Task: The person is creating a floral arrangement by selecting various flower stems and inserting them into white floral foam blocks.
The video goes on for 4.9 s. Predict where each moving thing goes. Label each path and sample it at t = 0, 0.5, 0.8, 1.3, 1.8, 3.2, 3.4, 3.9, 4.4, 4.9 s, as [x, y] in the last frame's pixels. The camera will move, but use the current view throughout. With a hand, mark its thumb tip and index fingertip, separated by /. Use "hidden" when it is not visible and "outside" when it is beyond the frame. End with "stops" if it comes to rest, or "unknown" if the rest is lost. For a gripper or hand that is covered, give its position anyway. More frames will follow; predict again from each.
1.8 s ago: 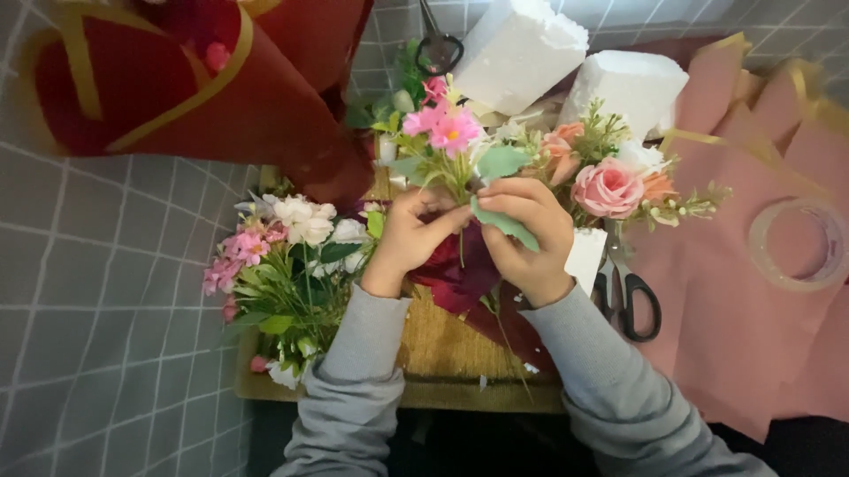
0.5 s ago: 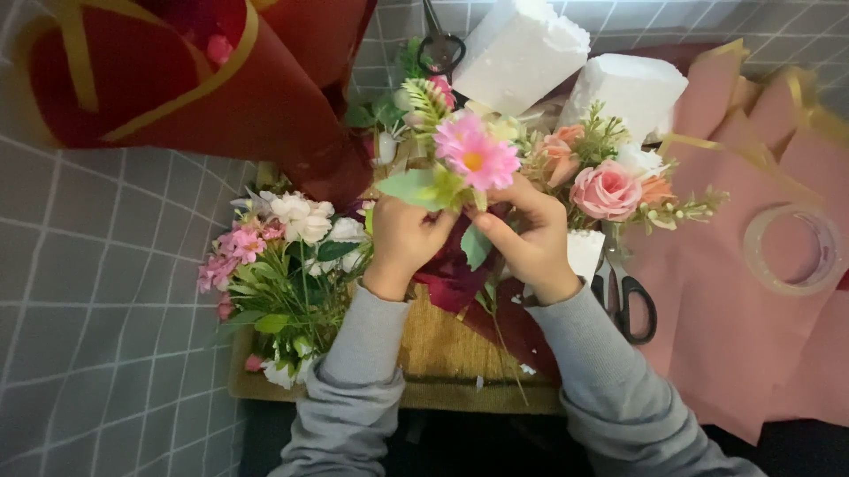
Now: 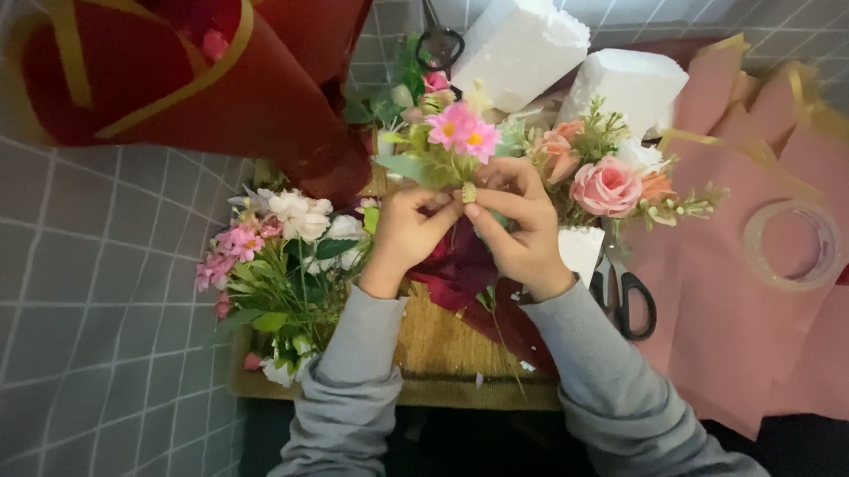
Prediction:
pink daisy sprig with green leaves: [455, 152] [470, 158] [472, 153] [432, 128] [453, 150] [476, 161] [448, 144] [443, 145] [467, 174] [451, 158]
left hand: [467, 203]/[457, 212] [483, 216]/[479, 213] [476, 209]/[467, 216] [455, 185]/[451, 188] [467, 198]/[451, 183] [459, 196]/[458, 191] [452, 188]/[451, 190] [452, 191]/[445, 207] [464, 197]/[456, 207] [463, 190]/[456, 209]
right hand: [471, 204]/[464, 194] [482, 192]/[494, 168] [499, 185]/[491, 176] [463, 208]/[460, 208] [461, 219]/[476, 190] [482, 195]/[484, 180] [463, 203]/[465, 194] [456, 206]/[454, 201] [481, 206]/[487, 202] [480, 213]/[477, 212]

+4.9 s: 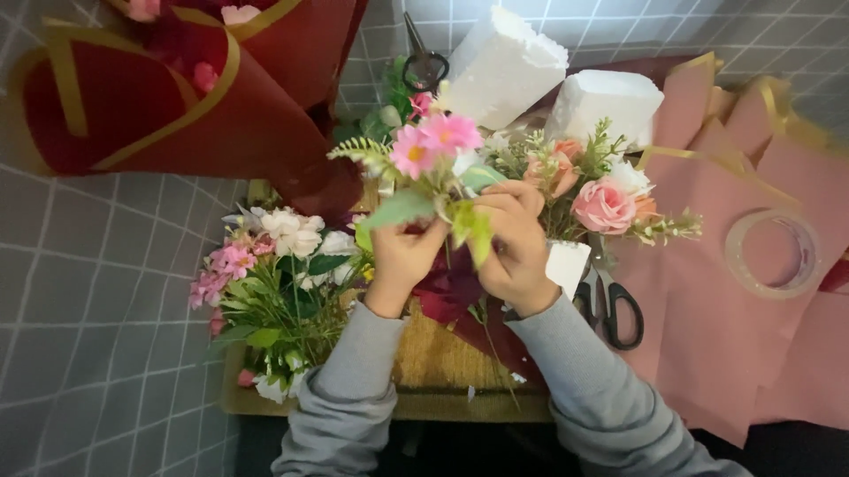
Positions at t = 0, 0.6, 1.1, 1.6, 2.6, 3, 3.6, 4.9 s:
pink daisy sprig with green leaves: [435, 172] [444, 179] [455, 194] [461, 180] [433, 159] [458, 173] [435, 163] [472, 176]
left hand: [448, 203]/[442, 221] [442, 196]/[433, 209] [435, 204]/[437, 204] [469, 212]/[463, 217] [443, 203]/[441, 214] [448, 198]/[444, 204] [433, 201]/[431, 219] [452, 212]/[444, 236]
right hand: [464, 226]/[461, 224] [490, 221]/[482, 216] [478, 256]/[481, 210] [478, 214]/[474, 212] [455, 227]/[442, 219] [501, 217]/[489, 194] [469, 218]/[465, 210] [471, 209]/[465, 197]

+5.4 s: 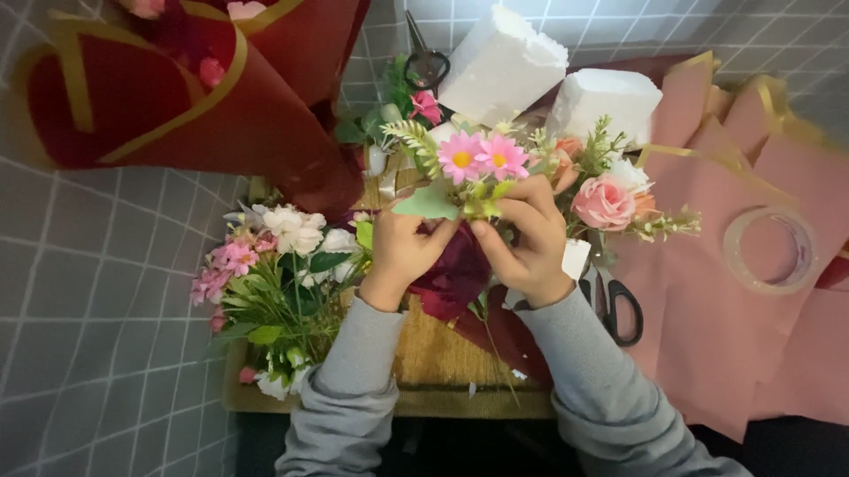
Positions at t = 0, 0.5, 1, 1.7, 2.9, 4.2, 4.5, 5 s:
left hand: [446, 208]/[439, 232] [453, 213]/[439, 236] [462, 218]/[448, 233] [467, 222]/[449, 238] [462, 224]/[448, 242] stops
right hand: [479, 215]/[480, 210] [490, 200]/[495, 207] [491, 193]/[489, 193] [486, 196]/[492, 193] [500, 198]/[488, 209] [502, 200]/[500, 192] [500, 210]/[495, 202] [499, 198]/[496, 175]

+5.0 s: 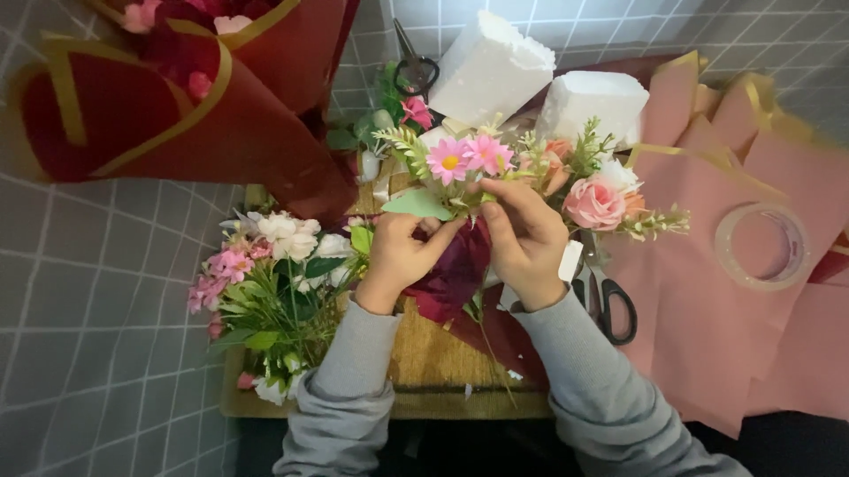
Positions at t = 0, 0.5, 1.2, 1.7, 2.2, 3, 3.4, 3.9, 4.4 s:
pink daisy sprig with green leaves: [462, 175] [443, 213] [432, 257] [542, 289] outside outside outside outside [839, 270]
peach rose arrangement in foam block: [588, 205] [588, 205] [588, 205] [588, 205] [588, 205] [581, 226] [630, 252] [613, 251] [572, 248]
left hand: [453, 221]/[440, 243] [457, 219]/[439, 215] [461, 251]/[449, 224] [524, 272]/[528, 229] [592, 283]/[557, 213] [580, 281]/[570, 247] [591, 286]/[583, 271] [582, 272]/[596, 259] [555, 288]/[558, 266]
right hand: [487, 201]/[484, 179] [557, 255]/[570, 208] [511, 232]/[501, 205] [556, 311]/[524, 213] [766, 230]/[733, 227] [808, 270]/[788, 267] [743, 270]/[743, 266] [782, 270]/[755, 274] [720, 291]/[734, 272]

